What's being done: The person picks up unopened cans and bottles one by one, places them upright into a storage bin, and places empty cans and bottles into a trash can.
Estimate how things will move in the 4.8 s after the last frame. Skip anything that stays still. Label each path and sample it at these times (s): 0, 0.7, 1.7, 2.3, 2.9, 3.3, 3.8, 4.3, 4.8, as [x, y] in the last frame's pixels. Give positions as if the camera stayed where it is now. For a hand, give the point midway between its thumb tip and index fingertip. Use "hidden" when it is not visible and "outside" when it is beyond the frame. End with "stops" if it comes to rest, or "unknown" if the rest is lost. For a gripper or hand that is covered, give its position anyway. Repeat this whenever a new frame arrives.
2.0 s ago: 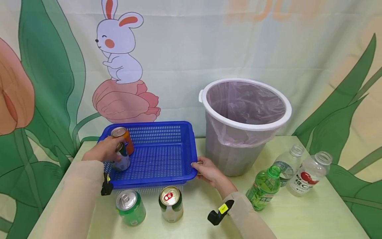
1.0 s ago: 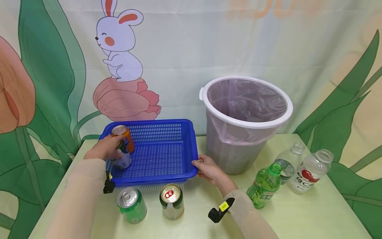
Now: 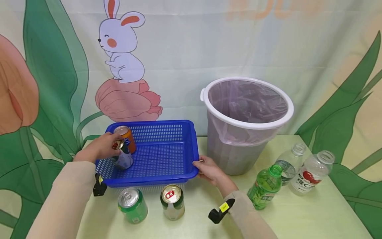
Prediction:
left hand: [127, 143] [128, 143] [139, 158] [141, 169] [141, 183] [141, 191] [141, 194] stops

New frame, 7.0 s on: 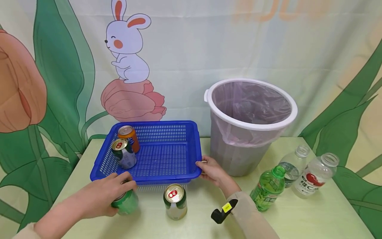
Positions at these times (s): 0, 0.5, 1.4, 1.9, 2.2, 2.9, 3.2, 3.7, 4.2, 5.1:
bright green can with silver top: [125, 199] [118, 193] [106, 176] [107, 167] [109, 161] [116, 162] [117, 163] [118, 164] [120, 166] [123, 167]
left hand: [131, 193] [124, 186] [114, 170] [115, 162] [118, 156] [125, 156] [125, 157] [126, 158] [128, 160] [130, 163]

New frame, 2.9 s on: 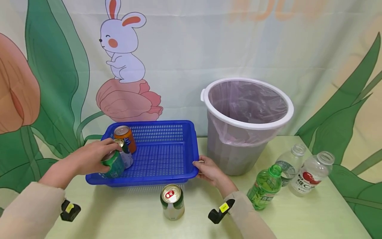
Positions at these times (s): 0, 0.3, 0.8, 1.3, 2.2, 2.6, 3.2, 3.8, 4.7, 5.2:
bright green can with silver top: [112, 163] [112, 164] [113, 165] [115, 167] [118, 168] [118, 168] [118, 168] [115, 169] stops
left hand: [121, 157] [121, 157] [122, 159] [124, 161] [126, 163] [126, 164] [127, 163] [126, 158] [127, 163] [134, 167]

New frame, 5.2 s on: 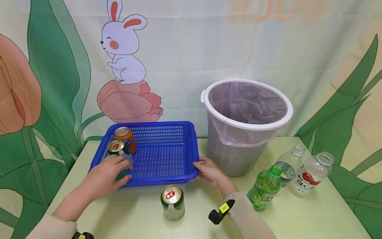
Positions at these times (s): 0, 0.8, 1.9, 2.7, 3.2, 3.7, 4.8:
left hand: [135, 168] [146, 178] [169, 193] [176, 196] [178, 194] [177, 196] [176, 197]

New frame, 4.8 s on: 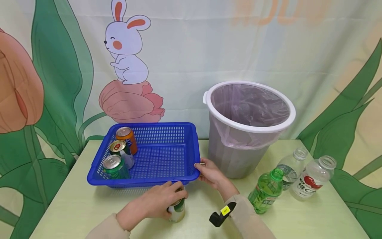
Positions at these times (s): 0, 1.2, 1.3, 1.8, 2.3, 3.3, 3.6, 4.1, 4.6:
dark green and white can with gold top: [176, 206] [167, 205] [165, 204] [158, 204] [146, 203] [135, 186] [134, 181] [132, 174] [136, 165]
left hand: [176, 198] [168, 198] [167, 198] [160, 198] [149, 195] [139, 180] [137, 175] [137, 169] [140, 160]

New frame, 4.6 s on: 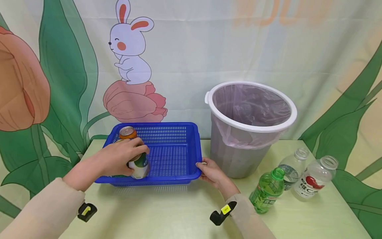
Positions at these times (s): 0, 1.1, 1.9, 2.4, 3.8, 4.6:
dark green and white can with gold top: [138, 164] [142, 156] [145, 155] [148, 156] [146, 154] [146, 149]
left hand: [143, 159] [148, 151] [151, 151] [153, 151] [151, 148] [150, 140]

